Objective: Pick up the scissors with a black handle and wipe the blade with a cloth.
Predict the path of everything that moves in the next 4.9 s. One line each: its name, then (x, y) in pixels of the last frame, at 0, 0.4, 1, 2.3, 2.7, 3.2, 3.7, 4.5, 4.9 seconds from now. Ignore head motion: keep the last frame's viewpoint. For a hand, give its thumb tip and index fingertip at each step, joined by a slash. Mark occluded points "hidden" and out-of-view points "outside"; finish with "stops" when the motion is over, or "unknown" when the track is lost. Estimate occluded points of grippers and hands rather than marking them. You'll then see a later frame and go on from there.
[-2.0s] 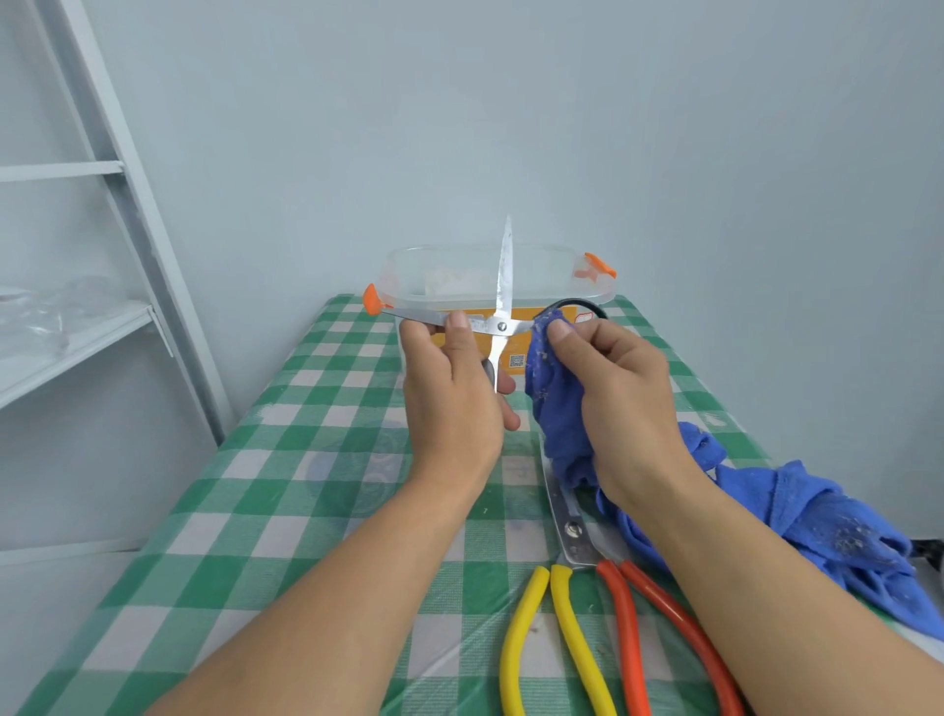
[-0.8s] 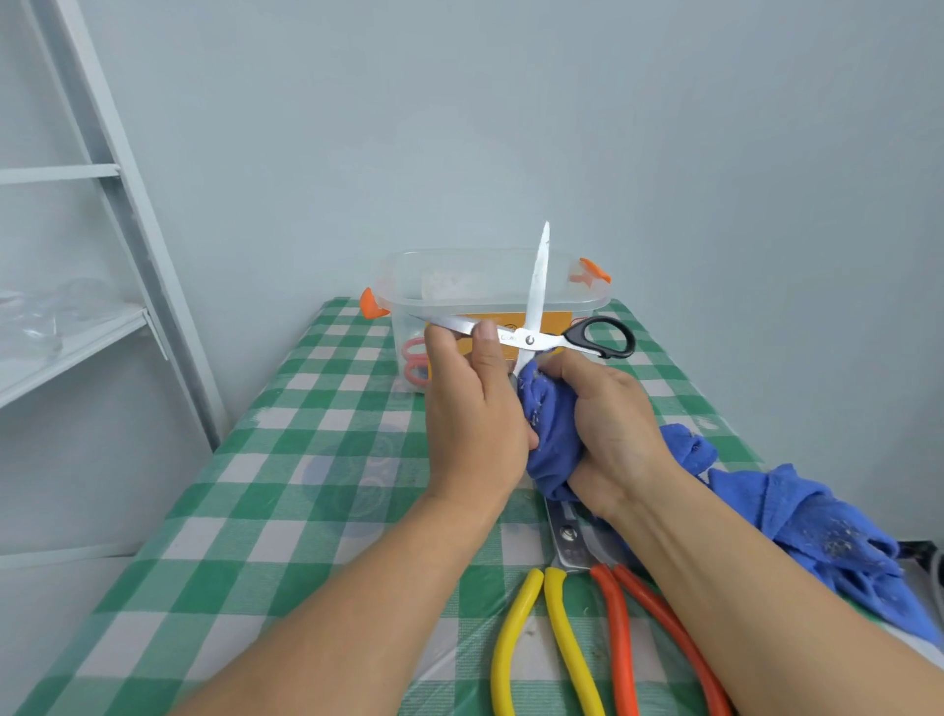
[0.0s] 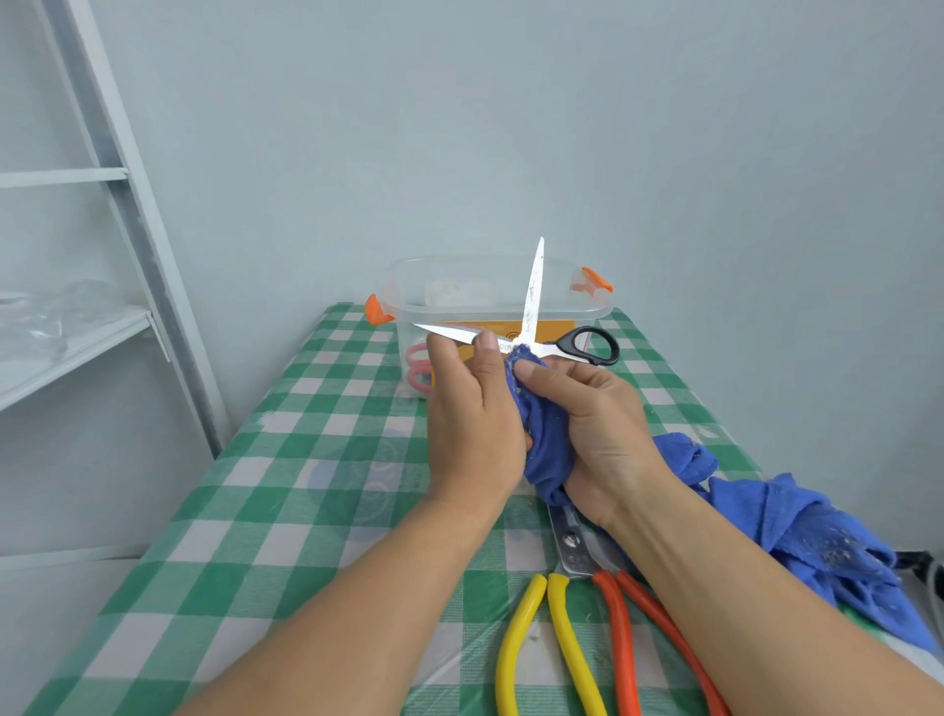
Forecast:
black-handled scissors: (527, 348) (534, 354) (518, 343) (495, 364) (518, 385) (527, 390) (525, 386) (520, 394) (501, 383)
blue cloth: (705, 487) (703, 482) (706, 478) (645, 516) (653, 527) (712, 491) (711, 486) (714, 486) (652, 524)
left hand: (483, 326)/(489, 342) (508, 336)/(508, 340) (468, 323)/(480, 352) (454, 332)/(462, 353) (487, 350)/(484, 370) (499, 353)/(494, 379) (511, 365)/(496, 366) (516, 372)/(512, 416) (498, 371)/(496, 424)
right hand: (515, 368)/(518, 382) (513, 380)/(499, 381) (539, 386)/(561, 395) (554, 353)/(553, 347) (525, 371)/(551, 369) (530, 359)/(569, 418) (535, 379)/(541, 395) (535, 368)/(561, 412) (573, 356)/(573, 361)

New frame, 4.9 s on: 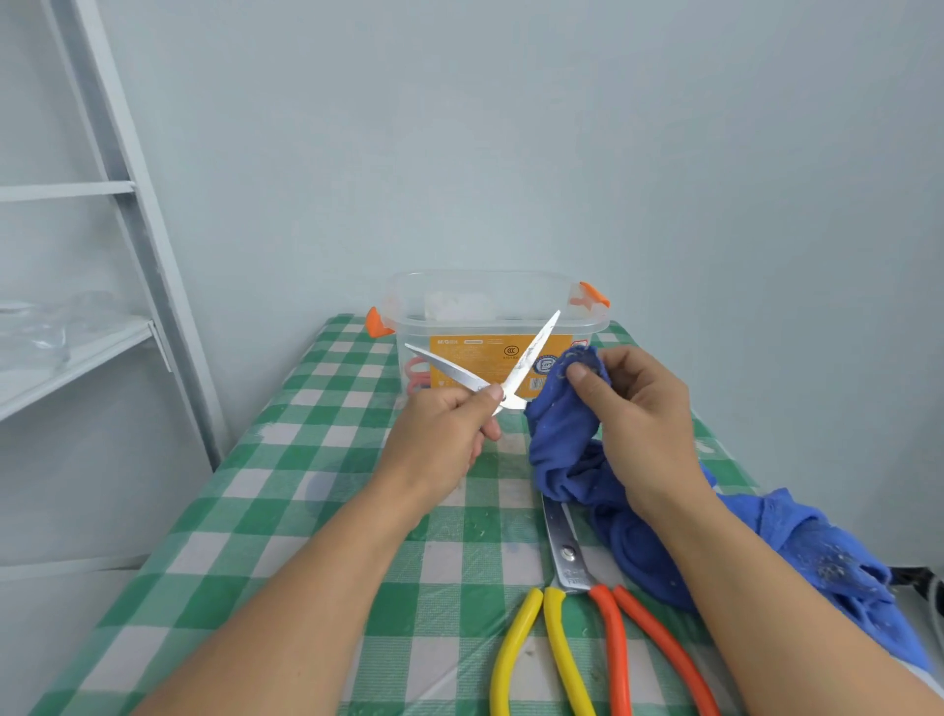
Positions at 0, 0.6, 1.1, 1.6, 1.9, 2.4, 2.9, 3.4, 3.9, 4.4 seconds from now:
black-handled scissors: (500, 397) (506, 402) (524, 420) (529, 416) (519, 424) (522, 422) (525, 430) (460, 380) (500, 415) (516, 421)
blue cloth: (649, 539) (646, 540) (641, 543) (711, 505) (718, 506) (718, 503) (651, 546) (653, 542) (652, 546) (720, 507)
left hand: (497, 385)/(494, 438) (519, 405)/(489, 445) (546, 421)/(483, 461) (550, 418)/(489, 459) (541, 424)/(503, 471) (534, 427)/(505, 468) (541, 431)/(509, 469) (481, 367)/(477, 413) (523, 417)/(504, 460) (538, 423)/(506, 463)
right hand: (571, 371)/(571, 376) (545, 381)/(547, 373) (527, 391)/(543, 419) (562, 359)/(573, 405) (537, 390)/(564, 385) (544, 379)/(552, 390) (573, 362)/(599, 378) (565, 375)/(584, 383) (552, 382)/(555, 387) (536, 382)/(562, 400)

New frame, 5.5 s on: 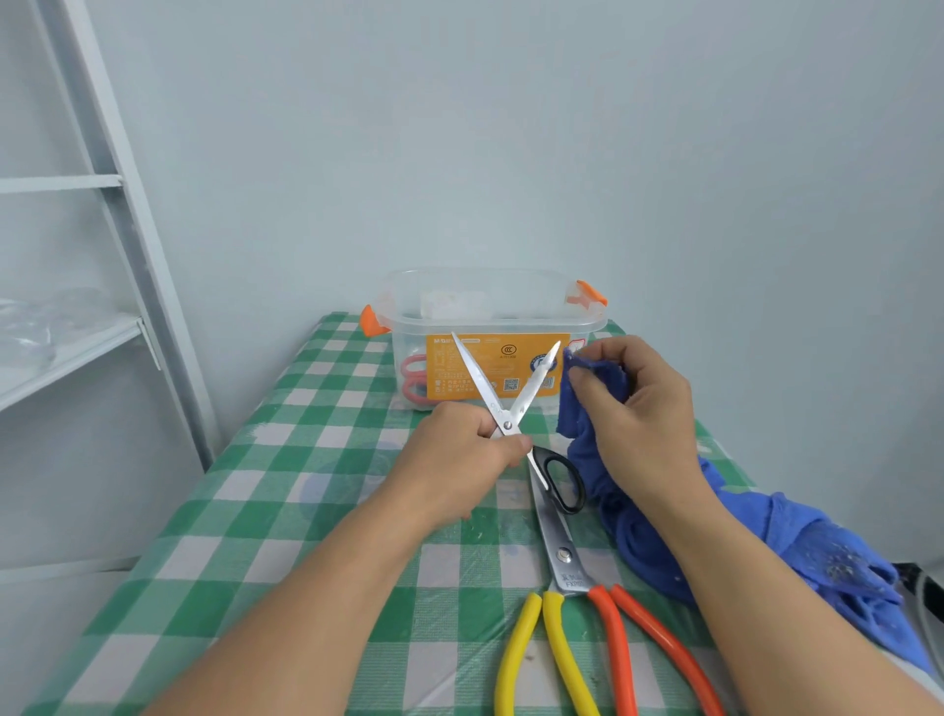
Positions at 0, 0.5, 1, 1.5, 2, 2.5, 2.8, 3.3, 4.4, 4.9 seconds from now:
black-handled scissors: (507, 424) (497, 415) (502, 414) (516, 421) (504, 421) (497, 419) (493, 417) (505, 420) (527, 433) (520, 427)
blue cloth: (649, 539) (724, 517) (732, 517) (648, 542) (647, 528) (649, 531) (647, 535) (714, 514) (648, 538) (645, 552)
left hand: (529, 436)/(487, 462) (518, 431)/(480, 457) (524, 429)/(492, 458) (534, 441)/(490, 466) (522, 436)/(494, 464) (517, 434)/(493, 465) (512, 430)/(494, 460) (521, 431)/(484, 461) (545, 447)/(509, 474) (538, 447)/(490, 469)
right hand: (574, 376)/(571, 365) (522, 413)/(500, 407) (534, 405)/(509, 400) (587, 366)/(563, 351) (627, 347)/(620, 363) (586, 373)/(591, 360) (573, 399)/(569, 388) (517, 408)/(524, 424) (611, 342)/(618, 378) (546, 374)/(577, 401)

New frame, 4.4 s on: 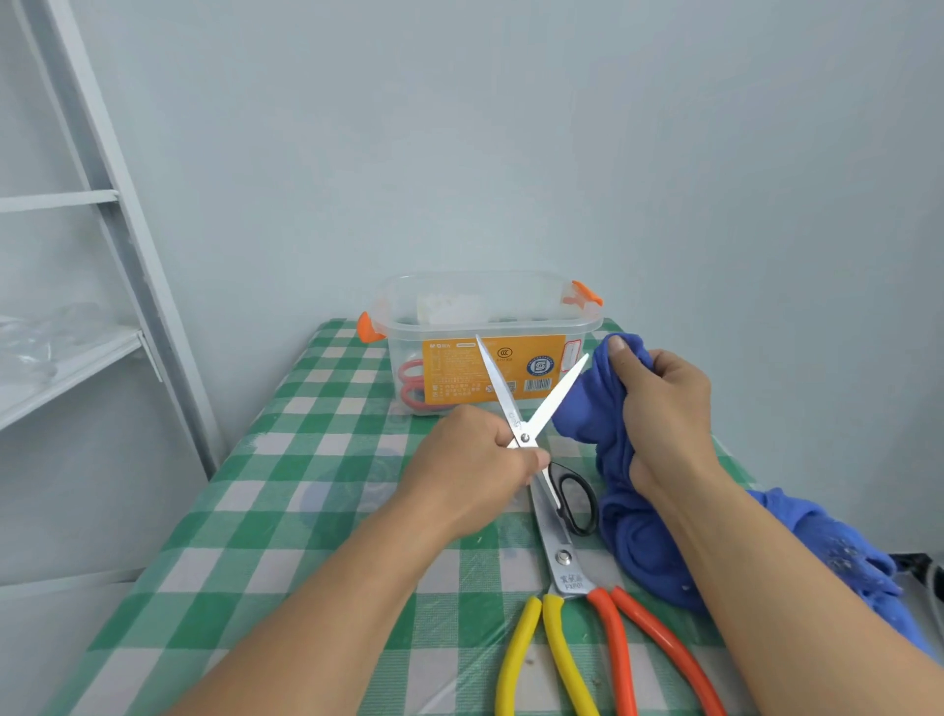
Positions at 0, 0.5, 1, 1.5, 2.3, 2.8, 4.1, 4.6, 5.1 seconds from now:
black-handled scissors: (525, 435) (517, 430) (502, 419) (484, 402) (521, 387) (550, 357) (490, 386) (495, 398) (507, 402)
blue cloth: (649, 539) (645, 553) (647, 532) (644, 539) (714, 511) (718, 509) (649, 532) (648, 546) (720, 505)
left hand: (544, 449)/(508, 477) (536, 450)/(489, 473) (522, 430)/(483, 460) (486, 434)/(489, 441) (501, 433)/(522, 394) (522, 397)/(535, 374) (478, 397)/(494, 409) (480, 404)/(495, 407) (498, 406)/(508, 410)
right hand: (607, 343)/(615, 379) (543, 377)/(574, 403) (621, 328)/(627, 381) (556, 386)/(565, 352) (573, 376)/(568, 355) (607, 355)/(614, 337) (602, 356)/(596, 354) (550, 387)/(544, 387) (510, 405)/(536, 409)

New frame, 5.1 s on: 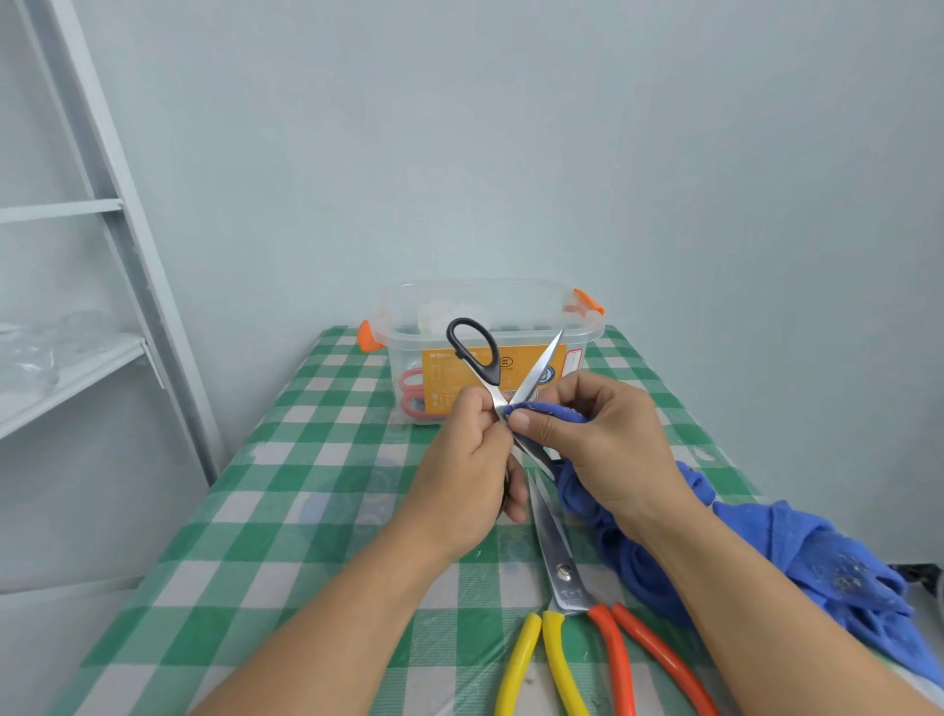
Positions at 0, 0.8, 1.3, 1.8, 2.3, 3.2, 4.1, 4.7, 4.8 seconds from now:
black-handled scissors: (507, 413) (526, 416) (516, 417) (523, 424) (526, 424) (534, 429) (530, 433) (539, 439) (542, 440)
blue cloth: (723, 520) (725, 522) (652, 560) (722, 521) (723, 522) (729, 520) (653, 558) (660, 552) (660, 549)
left hand: (498, 417)/(508, 422) (511, 422)/(510, 432) (504, 422)/(514, 430) (507, 429)/(522, 431) (509, 427)/(516, 435) (520, 432)/(523, 445) (515, 435)/(517, 447) (527, 441)/(530, 450) (525, 443)/(530, 451)
right hand: (509, 417)/(536, 420) (536, 377)/(559, 399) (564, 367)/(571, 374) (516, 398)/(546, 392) (545, 375)/(548, 404) (569, 359)/(576, 394) (564, 369)/(571, 394) (600, 352)/(613, 389) (612, 346)/(623, 386)

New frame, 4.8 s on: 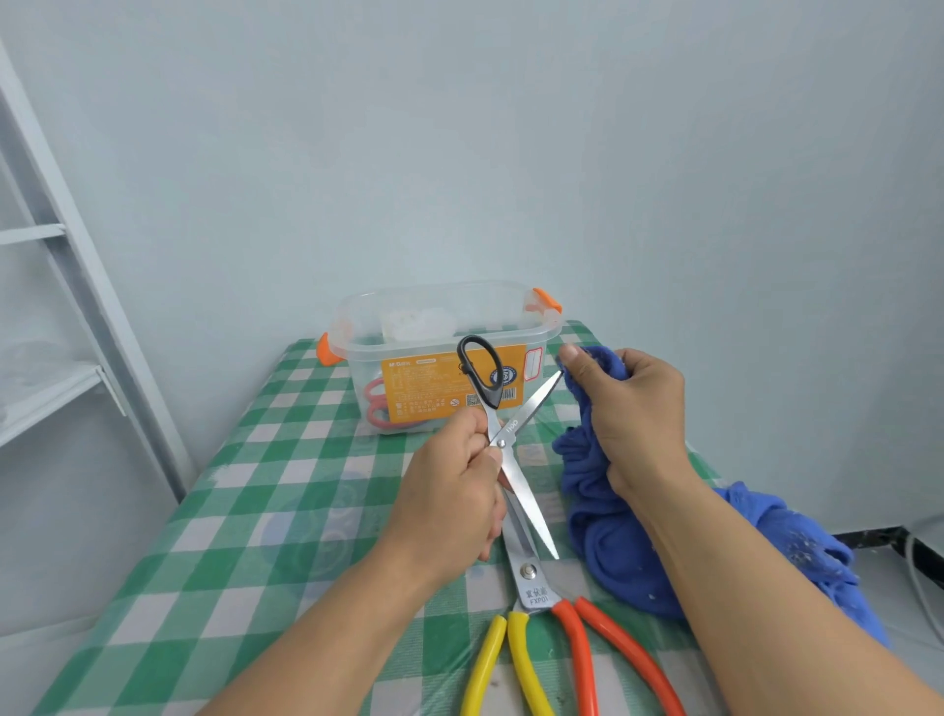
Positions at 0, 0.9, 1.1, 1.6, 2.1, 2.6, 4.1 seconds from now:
black-handled scissors: (501, 441) (483, 433) (488, 435) (482, 434) (471, 432) (485, 438) (493, 439)
blue cloth: (622, 540) (689, 507) (617, 545) (626, 541) (686, 506) (619, 543) (617, 542)
left hand: (485, 446)/(491, 454) (481, 434)/(483, 443) (484, 442)/(486, 446) (468, 441)/(479, 446) (463, 435)/(480, 441) (474, 442)/(489, 449) (476, 438)/(485, 444)
right hand: (565, 344)/(580, 382) (507, 379)/(527, 388) (532, 362)/(547, 380) (560, 344)/(568, 366) (478, 405)/(509, 417) (547, 357)/(561, 380) (558, 352)/(589, 384)

